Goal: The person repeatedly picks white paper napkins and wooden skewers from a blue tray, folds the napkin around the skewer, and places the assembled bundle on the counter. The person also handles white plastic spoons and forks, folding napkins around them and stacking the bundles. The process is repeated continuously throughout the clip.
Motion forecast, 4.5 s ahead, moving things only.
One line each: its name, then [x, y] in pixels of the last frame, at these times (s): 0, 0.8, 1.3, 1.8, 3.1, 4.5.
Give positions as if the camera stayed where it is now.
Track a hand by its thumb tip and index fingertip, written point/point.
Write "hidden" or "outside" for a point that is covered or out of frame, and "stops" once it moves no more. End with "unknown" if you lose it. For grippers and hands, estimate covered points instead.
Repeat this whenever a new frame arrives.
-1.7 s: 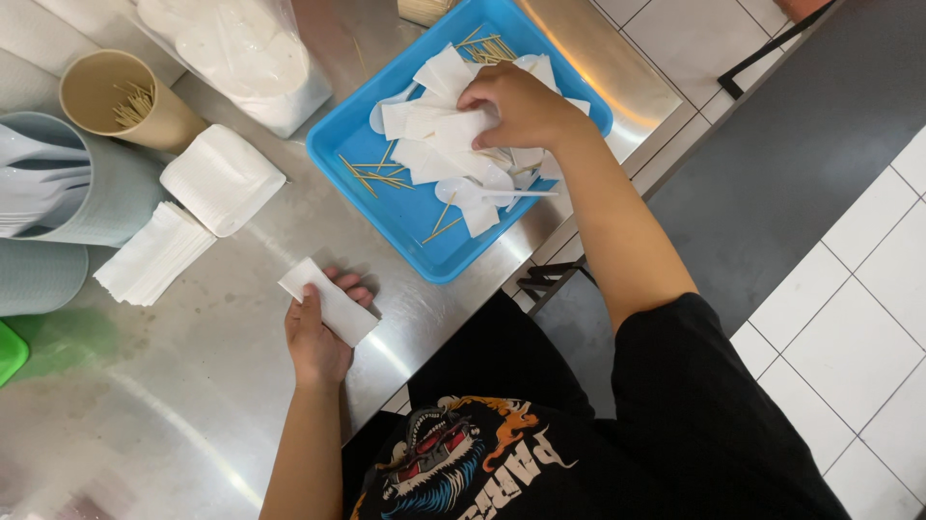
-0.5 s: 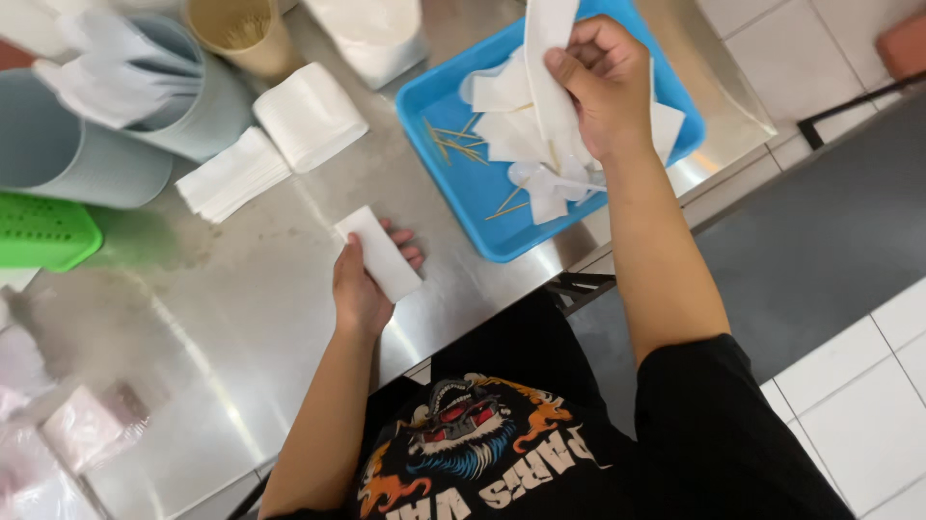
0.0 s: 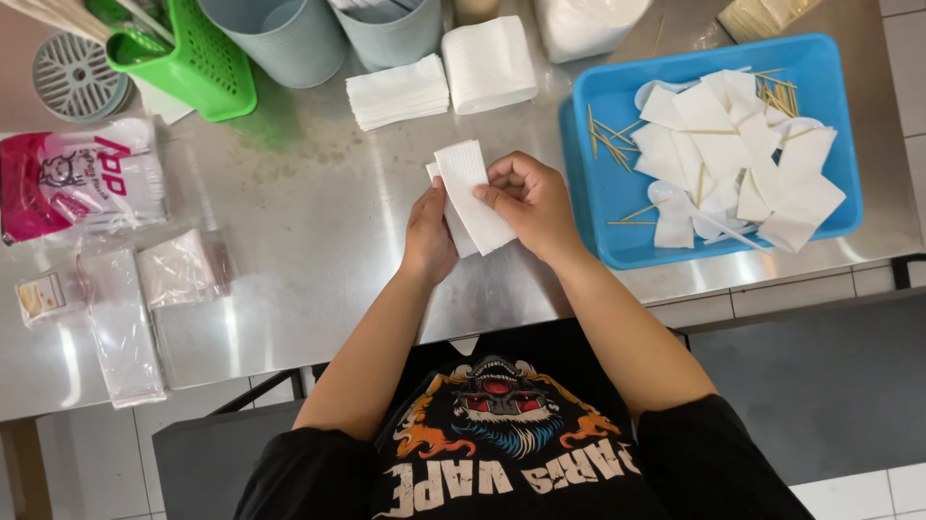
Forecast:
stack of folded white napkins: [453, 217] [457, 211] [461, 219] [448, 196] [464, 239] [455, 237]
folded white napkin: [476, 196] [460, 207] [462, 214] hidden hidden hidden
left hand: [436, 182]/[467, 178] [431, 180]/[471, 175] [436, 192]/[470, 188] [444, 189]/[468, 187] [439, 205]/[483, 207] [427, 202]/[474, 199]
right hand: [476, 189]/[487, 180] [463, 201]/[474, 198] [462, 205]/[475, 183] [462, 215]/[448, 186] [717, 165]/[741, 124] [717, 166]/[735, 134]

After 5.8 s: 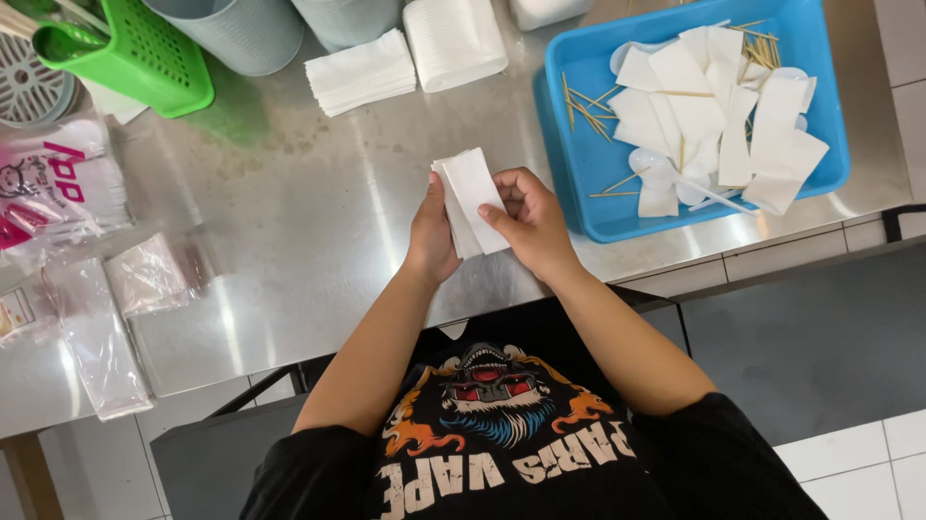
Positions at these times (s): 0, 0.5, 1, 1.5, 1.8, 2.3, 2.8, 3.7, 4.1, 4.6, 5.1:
stack of folded white napkins: [462, 211] [460, 202] [462, 200] [462, 196] [444, 205] [450, 208] [451, 206] [459, 201] [460, 201] [466, 181] [463, 184]
folded white napkin: hidden hidden hidden hidden [749, 65] [734, 66] [725, 92] [499, 154] [457, 186] hidden hidden
left hand: [432, 179]/[475, 172] [452, 175]/[464, 158] [425, 172]/[429, 153] [431, 189]/[457, 158] [403, 190]/[459, 162] [419, 187]/[474, 177] [420, 187]/[473, 176] [425, 182]/[479, 162] [431, 182]/[483, 164] [481, 195]/[484, 182] [473, 185]/[487, 165]
right hand: [477, 209]/[488, 185] [474, 205]/[489, 194] [465, 242]/[496, 230] [470, 235]/[487, 219] [550, 196]/[561, 174] [684, 113]/[717, 97] [751, 113]/[751, 115] [515, 192]/[506, 183] [467, 217]/[458, 214] [470, 233]/[473, 222] [471, 230]/[468, 224]

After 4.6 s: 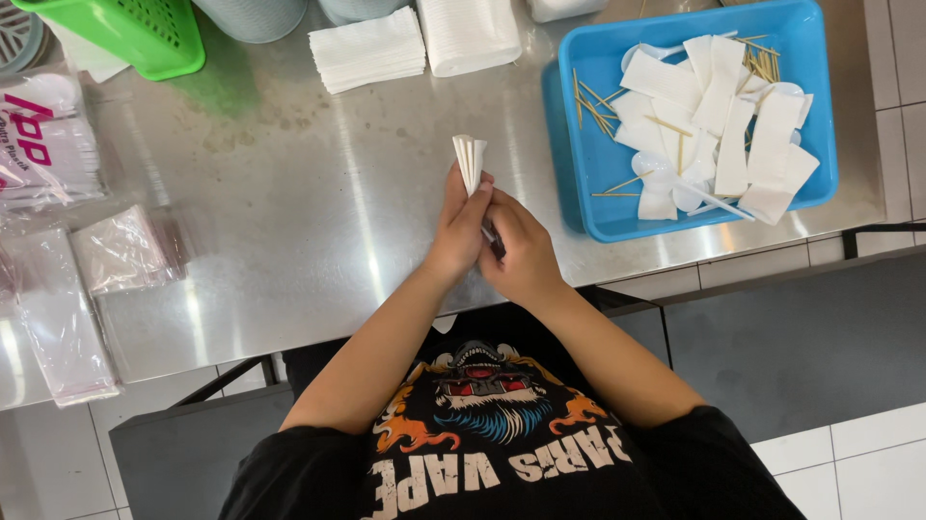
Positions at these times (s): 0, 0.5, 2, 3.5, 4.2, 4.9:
stack of folded white napkins: [470, 170] [468, 174] [463, 193] [468, 194] [478, 201] [383, 89]
folded white napkin: [780, 183] [780, 183] [775, 187] [469, 169] hidden hidden
left hand: [484, 186]/[487, 174] [478, 175]/[492, 156] [450, 172]/[487, 167] [480, 179]/[498, 180] [502, 215]/[513, 210] [355, 114]/[351, 105]
right hand: [473, 224]/[477, 213] [477, 221]/[473, 215] [764, 198]/[838, 167] [461, 277]/[454, 197] [478, 275]/[449, 154] [423, 78]/[403, 72]

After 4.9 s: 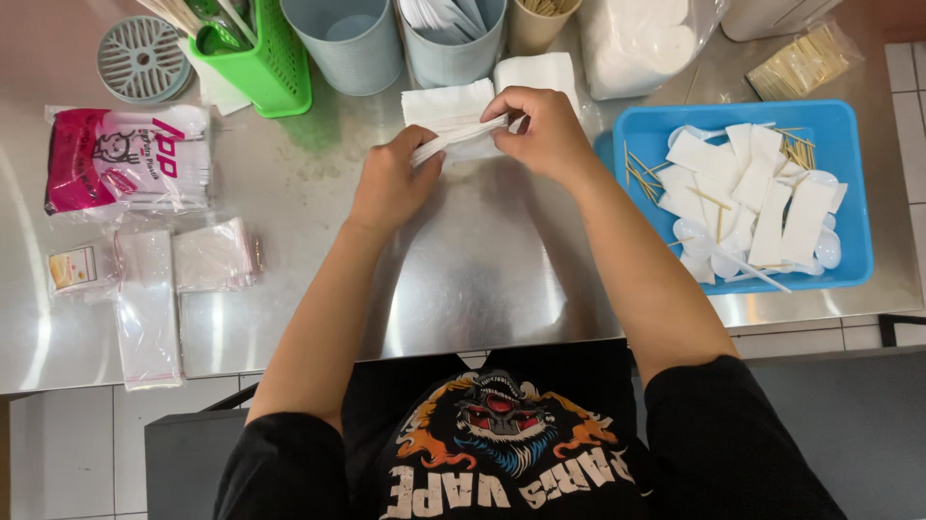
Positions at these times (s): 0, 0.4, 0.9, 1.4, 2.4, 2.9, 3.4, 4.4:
stack of folded white napkins: [463, 139] [454, 91] [457, 93] [457, 107] [483, 99] stops
white plastic spoon: hidden hidden hidden hidden hidden [722, 249] [753, 224] [573, 241]
left hand: [438, 157]/[434, 149] [389, 93]/[410, 101] [409, 97]/[413, 110] [445, 134]/[436, 98] [524, 295]/[527, 282] [528, 297]/[529, 288] [569, 293]/[573, 280] [574, 240]/[589, 250]
right hand: [499, 133]/[485, 126] [506, 89]/[488, 96] [491, 89]/[494, 110] [486, 130]/[486, 116] [563, 306]/[562, 293] [729, 262]/[734, 243] [757, 239]/[764, 235] [750, 221]/[763, 228]

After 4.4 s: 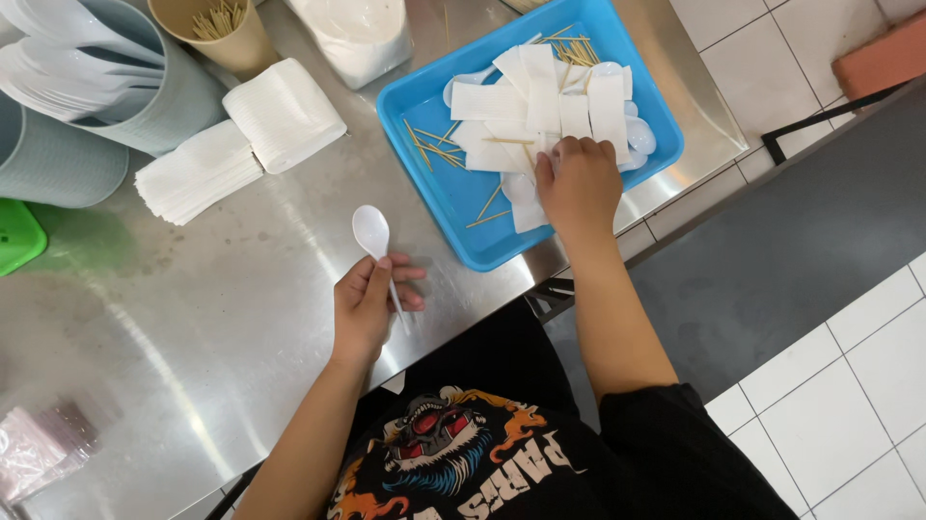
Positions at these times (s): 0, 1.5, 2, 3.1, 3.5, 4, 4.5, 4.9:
white plastic spoon: [383, 260] [361, 265] [348, 265] [376, 259] [381, 262] [352, 273] [349, 301] [330, 283]
white plastic spoon: [554, 153] [355, 263] [347, 262] hidden hidden hidden hidden hidden
white plastic spoon: hidden [484, 209] [484, 209] [489, 187] [417, 222] [327, 255] [330, 285] hidden
left hand: [383, 259]/[405, 260] [366, 267]/[378, 246] [367, 274]/[364, 247] [375, 269]/[376, 237] [381, 267]/[376, 235] [356, 282]/[350, 253] [347, 292]/[366, 271] [328, 291]/[356, 282]
right hand: [544, 157]/[558, 158] [359, 280]/[354, 273] [350, 288]/[338, 279] [508, 199]/[504, 198] [425, 219]/[420, 200] [333, 251]/[334, 244] [316, 268]/[308, 246] [319, 277]/[331, 213]

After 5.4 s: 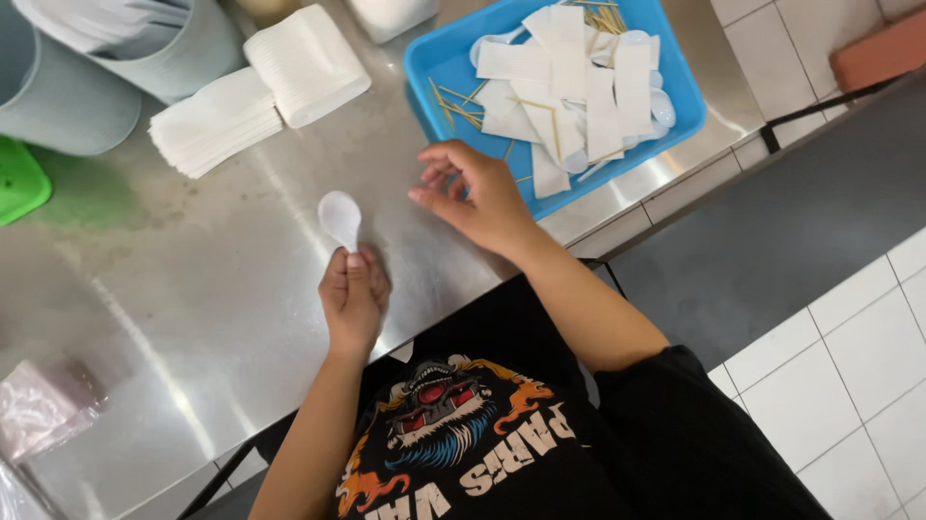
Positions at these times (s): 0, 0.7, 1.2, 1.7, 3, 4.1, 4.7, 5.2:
white plastic spoon: [350, 248] [351, 246] [350, 246] [347, 243] [387, 249] [366, 243] stops
white plastic spoon: [660, 113] [640, 132] [646, 158] [652, 125] [372, 230] hidden hidden hidden
left hand: [353, 254]/[377, 261] [352, 255]/[372, 270] [352, 254]/[374, 266] [354, 249]/[373, 260] [397, 253]/[407, 238] [369, 252]/[386, 227] stops
right hand: [416, 196]/[420, 159] [648, 142]/[628, 121] [664, 153]/[645, 144] [660, 134]/[638, 129] [388, 222]/[356, 150] [490, 107]/[478, 85] [539, 37]/[532, 40] [514, 17]/[519, 21]

